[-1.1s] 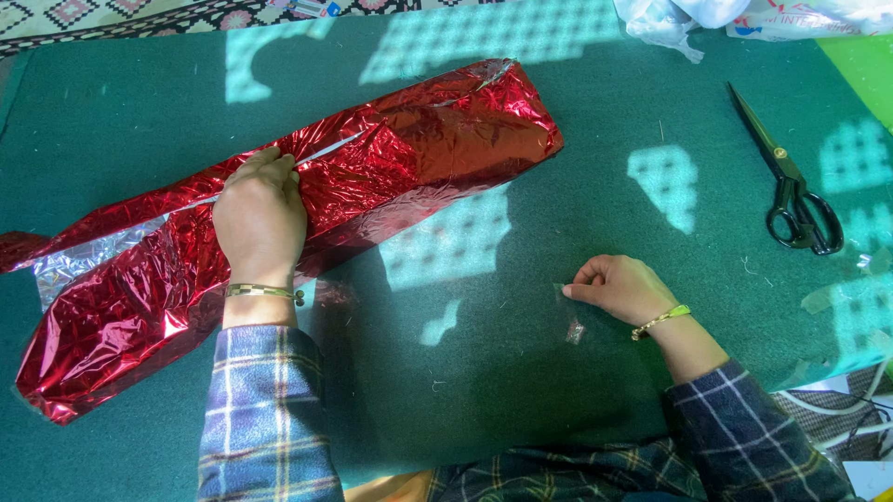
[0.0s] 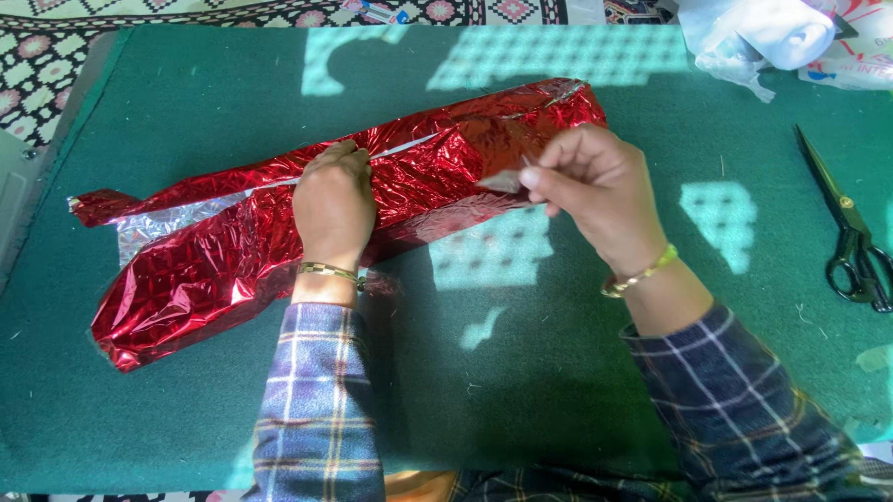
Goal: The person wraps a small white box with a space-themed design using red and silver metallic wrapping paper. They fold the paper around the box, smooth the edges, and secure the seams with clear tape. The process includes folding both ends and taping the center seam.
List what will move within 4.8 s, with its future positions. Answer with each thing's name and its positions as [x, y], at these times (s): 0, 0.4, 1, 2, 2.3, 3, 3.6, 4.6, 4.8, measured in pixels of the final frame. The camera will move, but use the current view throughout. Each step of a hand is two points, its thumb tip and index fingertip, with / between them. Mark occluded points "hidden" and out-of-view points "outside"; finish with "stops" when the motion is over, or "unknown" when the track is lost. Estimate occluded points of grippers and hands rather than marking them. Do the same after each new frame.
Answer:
piece of clear tape: [504, 180] [397, 129] [377, 136] [384, 141] [383, 140] [380, 138] [390, 139] stops
right hand: [532, 173]/[545, 171] [397, 136]/[413, 136] [388, 169]/[404, 163] [401, 196]/[407, 170] [403, 187]/[415, 161] [389, 200]/[389, 156] [382, 177]/[394, 139] [393, 160]/[417, 116] [387, 156]/[423, 101]

